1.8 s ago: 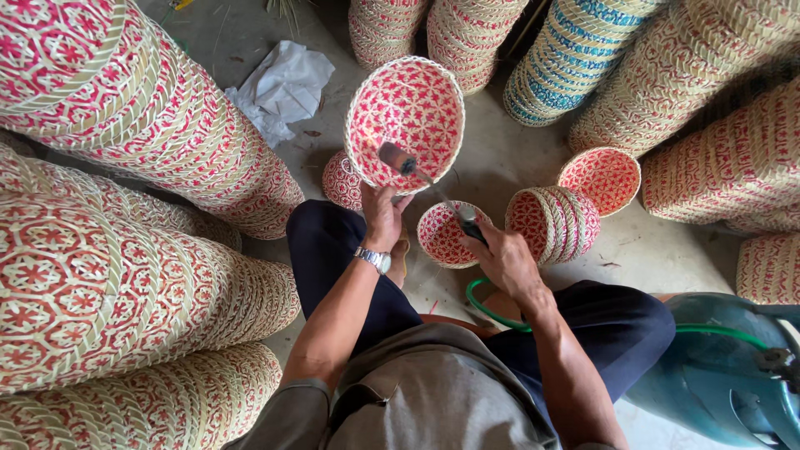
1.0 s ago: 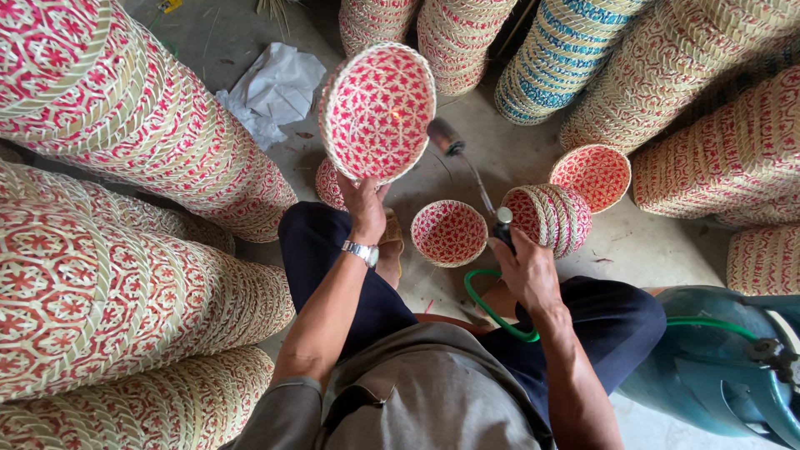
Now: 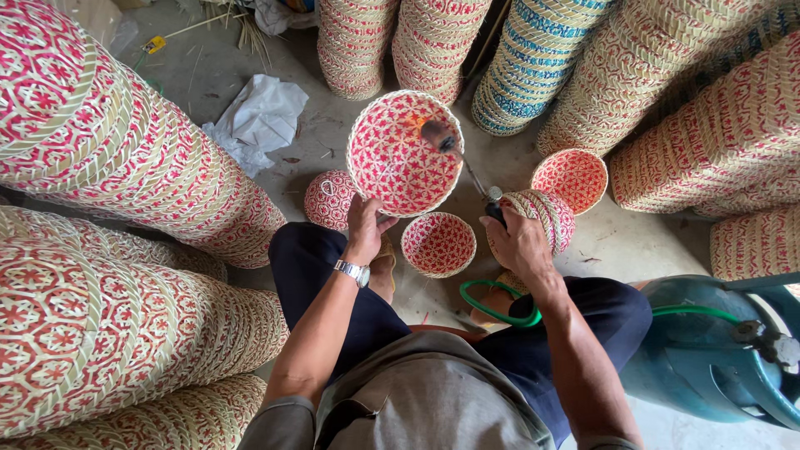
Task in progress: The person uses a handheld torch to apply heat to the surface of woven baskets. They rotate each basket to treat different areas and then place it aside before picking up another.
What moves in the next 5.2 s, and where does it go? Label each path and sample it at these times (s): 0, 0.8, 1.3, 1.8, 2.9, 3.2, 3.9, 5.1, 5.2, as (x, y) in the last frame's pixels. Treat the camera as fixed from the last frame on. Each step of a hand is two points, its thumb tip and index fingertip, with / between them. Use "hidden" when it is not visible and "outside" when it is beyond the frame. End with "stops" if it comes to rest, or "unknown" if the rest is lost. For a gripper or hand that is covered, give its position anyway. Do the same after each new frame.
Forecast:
handheld gas torch with green hose: (472, 176) (495, 205) (498, 179) (505, 193) (460, 201) (488, 192) (490, 182) (525, 153) (521, 150)
red-patterned woven basket: (404, 153) (383, 144) (390, 158) (394, 155) (403, 181) (375, 175) (386, 146) (441, 204) (437, 200)
left hand: (379, 200)/(380, 190) (343, 175)/(342, 161) (344, 177)/(342, 159) (346, 174)/(347, 165) (353, 175)/(351, 171) (334, 164)/(333, 143) (359, 187)/(357, 188) (428, 260)/(409, 220) (439, 276)/(435, 243)
right hand: (482, 223)/(493, 222) (521, 256)/(527, 270) (523, 233)/(531, 253) (529, 249)/(534, 271) (494, 248)/(499, 248) (522, 245)/(529, 265) (523, 240)/(530, 259) (495, 210)/(503, 220) (495, 210)/(500, 222)

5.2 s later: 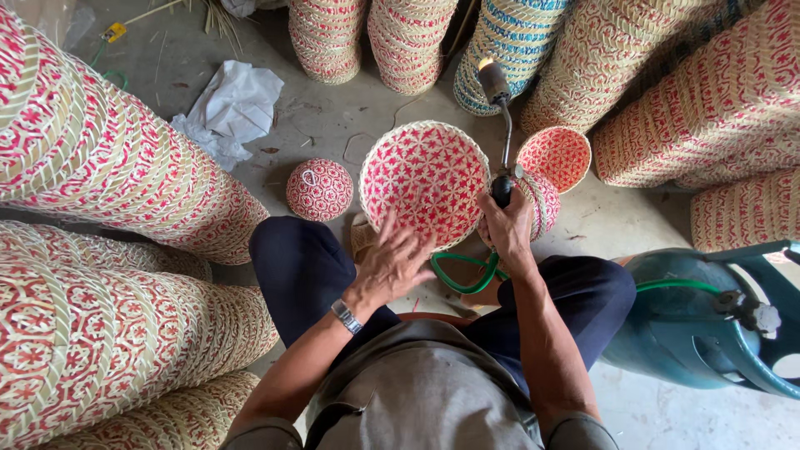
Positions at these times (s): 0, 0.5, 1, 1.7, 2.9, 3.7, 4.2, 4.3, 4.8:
handheld gas torch with green hose: (508, 131) (469, 184) (438, 181) (473, 132) (477, 138) (450, 143) (446, 151) (460, 145) (447, 159)
red-patterned woven basket: (424, 185) (364, 154) (334, 127) (311, 162) (321, 188) stops
red-patterned woven basket: (427, 226) (427, 226) (427, 226) (427, 226) (410, 211) (332, 143) (309, 140) (311, 139) (303, 127)
left hand: (428, 262)/(424, 228) (334, 167)/(337, 175) (290, 150)/(292, 134) (309, 184)/(309, 188) (408, 220)/(407, 222) (293, 114)/(290, 136) (239, 110)/(238, 140) (230, 110)/(238, 133) (212, 114)/(244, 109)
right hand: (483, 193)/(488, 206) (512, 231)/(519, 251) (482, 226)/(484, 233) (497, 180)/(496, 197) (491, 185)/(495, 198) (487, 194)/(496, 216) (494, 208)/(505, 228) (499, 206)/(509, 227) (497, 216)/(507, 237)

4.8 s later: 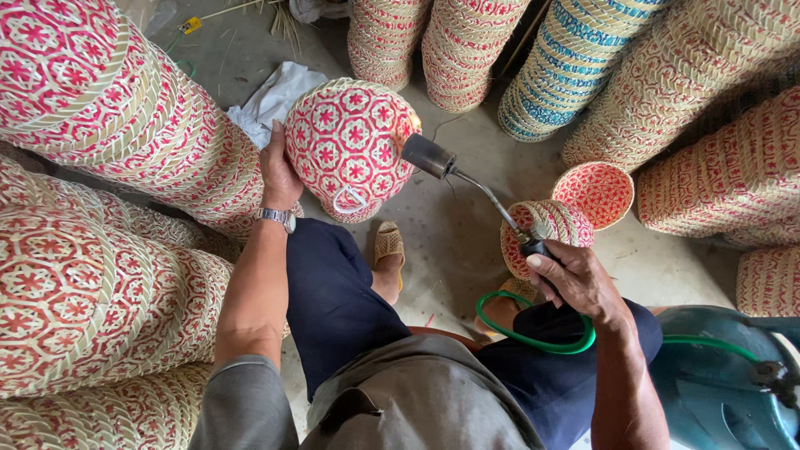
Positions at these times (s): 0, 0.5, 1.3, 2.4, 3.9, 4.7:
handheld gas torch with green hose: (488, 194) (489, 194) (478, 200) (473, 188) (502, 198) (522, 176)
red-patterned woven basket: (351, 145) (349, 127) (350, 124) (376, 144) (364, 119) (377, 144)
left hand: (272, 126)/(300, 123) (273, 134)/(303, 119) (280, 129)/(304, 128) (342, 157)/(354, 157) (297, 134)/(308, 127) (325, 134)/(333, 142)
right hand: (531, 256)/(539, 277) (522, 254)/(528, 274) (514, 257)/(520, 275) (497, 248)/(503, 247) (536, 255)/(540, 277) (556, 232)/(560, 254)

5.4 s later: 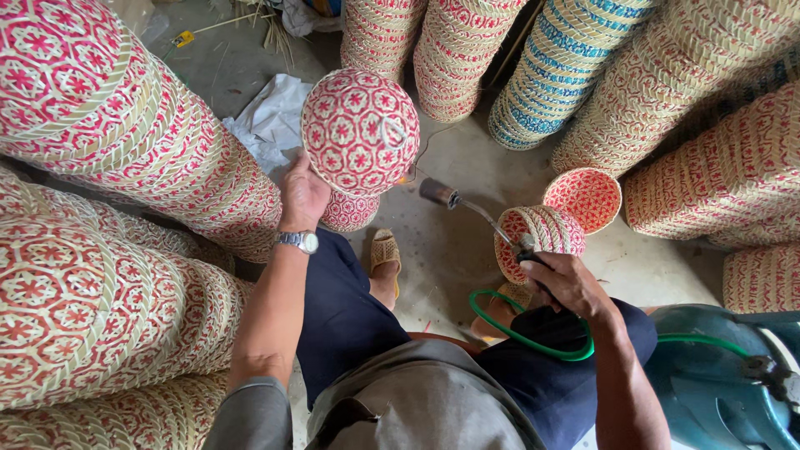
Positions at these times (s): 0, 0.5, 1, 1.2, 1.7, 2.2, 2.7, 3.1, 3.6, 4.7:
handheld gas torch with green hose: (488, 220) (490, 192) (495, 174) (473, 161) (517, 144) (509, 163) (452, 208) (452, 197) (430, 203) (456, 188)
red-patterned woven basket: (360, 131) (379, 143) (373, 142) (406, 161) (450, 216) (435, 203) (409, 155) (390, 141) (404, 146) (405, 155)
left hand: (304, 149)/(316, 140) (358, 159)/(364, 154) (385, 209)/(392, 196) (412, 231)/(418, 219) (445, 237)/(429, 200) (386, 218)/(392, 215) (378, 201)/(376, 185) (365, 191)/(354, 175) (381, 199)/(365, 182) (380, 203)/(370, 188)
right hand: (527, 261)/(535, 283) (520, 250)/(526, 263) (522, 227)/(529, 247) (493, 214)/(502, 220) (503, 215)/(517, 216) (517, 229)/(521, 230) (473, 251)/(486, 246) (480, 253)/(490, 242) (458, 247)/(471, 240) (472, 241)/(483, 237)

